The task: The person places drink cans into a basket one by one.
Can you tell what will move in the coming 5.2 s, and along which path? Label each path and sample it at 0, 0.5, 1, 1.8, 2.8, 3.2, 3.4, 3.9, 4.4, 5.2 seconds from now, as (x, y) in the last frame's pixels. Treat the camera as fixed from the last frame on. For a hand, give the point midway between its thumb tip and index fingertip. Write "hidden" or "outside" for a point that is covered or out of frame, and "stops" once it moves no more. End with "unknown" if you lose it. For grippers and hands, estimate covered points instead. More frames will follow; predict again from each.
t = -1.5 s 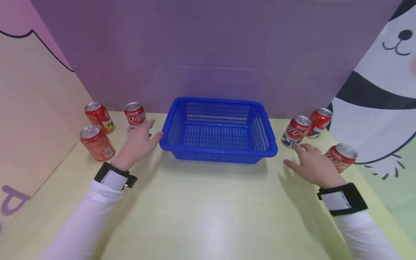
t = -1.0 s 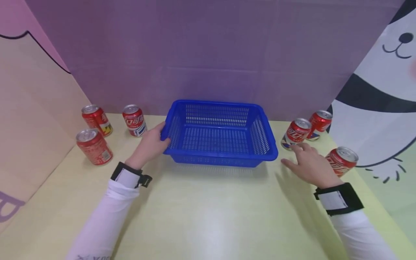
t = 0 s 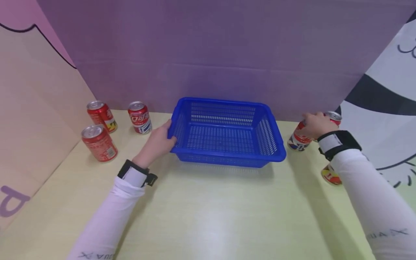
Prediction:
red cola can with blue and white print: (300, 136) (301, 136) (301, 138) (296, 112) (254, 118) stops
right hand: (301, 126) (300, 130) (301, 130) (297, 106) (253, 115) (252, 116) (251, 117) (249, 118) (276, 113) (277, 135)

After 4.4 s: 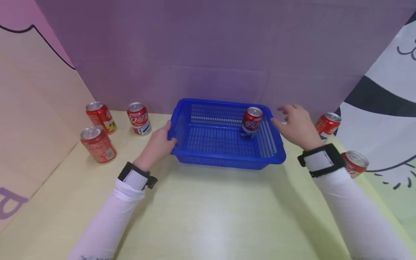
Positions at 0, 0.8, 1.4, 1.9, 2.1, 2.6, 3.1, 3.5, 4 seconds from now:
red cola can with barcode: (98, 144) (98, 144) (98, 144) (98, 144) (98, 144) (102, 147) (103, 146) (103, 143) (130, 117)
left hand: (173, 129) (173, 128) (152, 117) (91, 110) (97, 119) (113, 135) (110, 141) (109, 137) (137, 112)
right hand: (275, 115) (277, 136) (276, 141) stops

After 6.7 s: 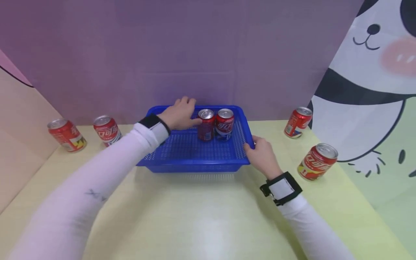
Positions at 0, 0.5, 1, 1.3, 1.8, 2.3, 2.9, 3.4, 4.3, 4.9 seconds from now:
red cola can with yellow print: (317, 162) (317, 162) (317, 162) (317, 162) (317, 162) (317, 162) (317, 162) (309, 167) (308, 167) (297, 149)
left hand: (199, 112) (134, 130) (142, 139) stops
right hand: (246, 141) (247, 140) (247, 141) (247, 140) (247, 141) (287, 126) (305, 144) (307, 159) (307, 159) (295, 143)

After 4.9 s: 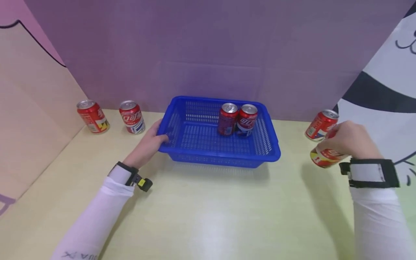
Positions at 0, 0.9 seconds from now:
red cola can with yellow print: (329, 152) (238, 107)
right hand: (322, 145) (231, 104)

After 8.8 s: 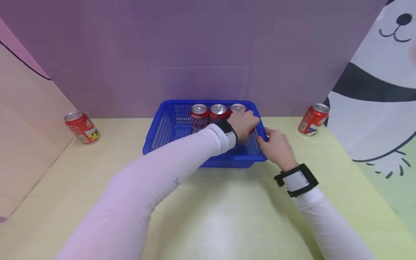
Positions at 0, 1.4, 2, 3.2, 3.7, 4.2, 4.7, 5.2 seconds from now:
red cola can with blue patch: (313, 119) (313, 119) (313, 119) (313, 119) (313, 119) (307, 121) stops
left hand: (253, 133) (155, 112) (156, 129) stops
right hand: (259, 135) (260, 133) (260, 132) (310, 95) (302, 103) (306, 122) stops

